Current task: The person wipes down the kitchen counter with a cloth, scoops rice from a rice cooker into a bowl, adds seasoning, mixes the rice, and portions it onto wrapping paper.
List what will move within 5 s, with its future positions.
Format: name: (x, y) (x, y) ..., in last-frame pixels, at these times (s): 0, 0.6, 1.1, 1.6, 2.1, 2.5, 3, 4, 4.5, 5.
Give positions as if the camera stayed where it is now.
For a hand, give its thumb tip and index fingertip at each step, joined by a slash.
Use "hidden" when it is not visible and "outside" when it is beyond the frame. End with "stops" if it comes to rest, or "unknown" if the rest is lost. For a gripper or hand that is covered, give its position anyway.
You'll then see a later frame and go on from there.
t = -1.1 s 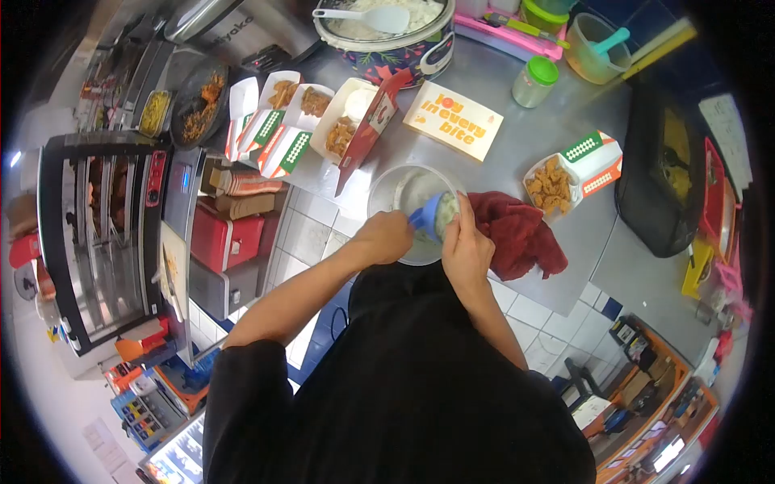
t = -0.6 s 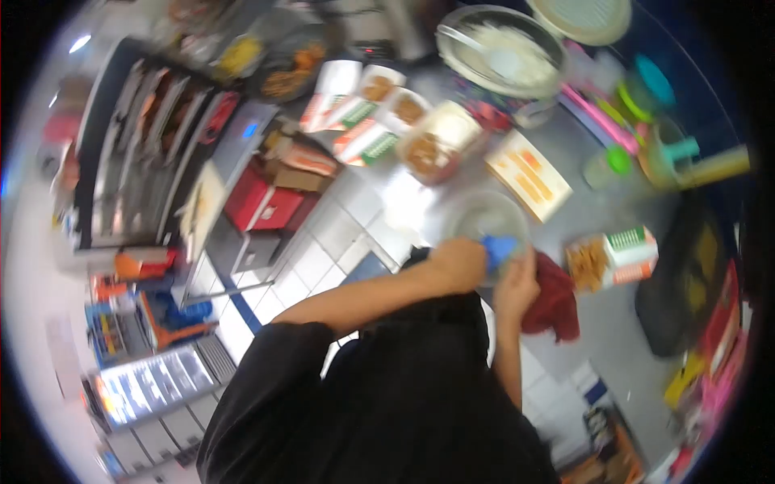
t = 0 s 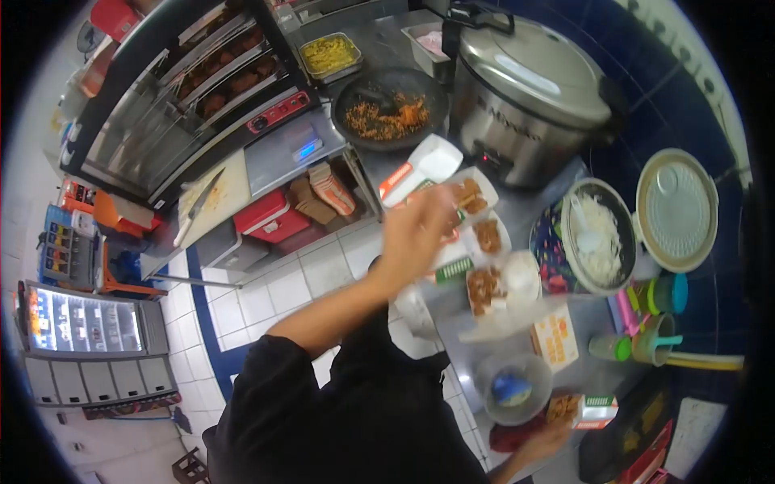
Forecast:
clear plastic mixing bowl: (513, 386) (513, 386) (513, 386) (513, 386) (524, 398) (529, 433) (528, 433) (521, 425) (522, 426) (524, 419)
blue plastic rice scoop: (510, 387) (510, 387) (510, 387) (510, 387) (510, 387) (510, 387) (510, 387) (510, 387) (510, 387) (525, 419)
pink-printed rice wrapping paper: (432, 42) (432, 42) (454, 32) (453, 12) (456, 87) (507, 388) (497, 390) (492, 403) stops
left hand: (449, 203)/(454, 198) (432, 51)/(443, 49) (444, 48)/(443, 47) outside (416, 89)/(413, 63) (492, 423)/(493, 419) (480, 432)/(482, 421) (518, 341)/(522, 333) (577, 343)/(574, 336) (537, 430)/(540, 415)
right hand: (563, 426)/(567, 424) (505, 405)/(507, 415) (458, 411)/(460, 427) (456, 445)/(460, 446) (518, 425)/(522, 425) (526, 457)/(532, 451) (521, 459)/(527, 450) (516, 450)/(524, 445) (517, 451)/(523, 447) (524, 448)/(525, 444)

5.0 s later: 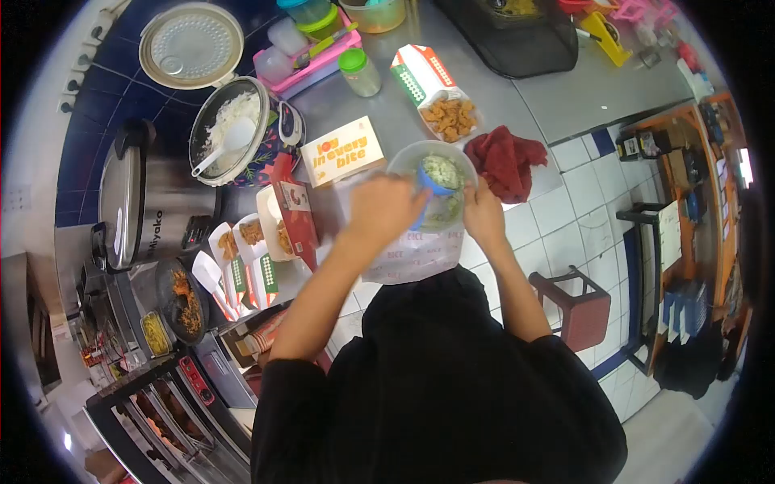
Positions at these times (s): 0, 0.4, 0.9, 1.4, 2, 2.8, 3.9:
clear plastic mixing bowl: (431, 185) (423, 182) (425, 170) (477, 133) (446, 41) stops
blue plastic rice scoop: (435, 181) (425, 177) (367, 227) (380, 236) (377, 235) (377, 229) (414, 235)
pink-printed rice wrapping paper: (403, 242) (403, 242) (403, 242) (403, 242) (403, 242) (396, 211) (397, 224)
left hand: (412, 190)/(395, 185) (419, 209)/(406, 208) (371, 270)/(356, 271) (372, 272)/(361, 270) (368, 272)/(362, 269) (372, 260)/(367, 253) (385, 268)/(389, 241)
right hand: (469, 185)/(472, 177) (464, 177)/(467, 172) (469, 163)/(464, 170) (535, 130)/(516, 133) (503, 57)/(488, 70) (425, 199)/(444, 174) (436, 196)/(440, 198)

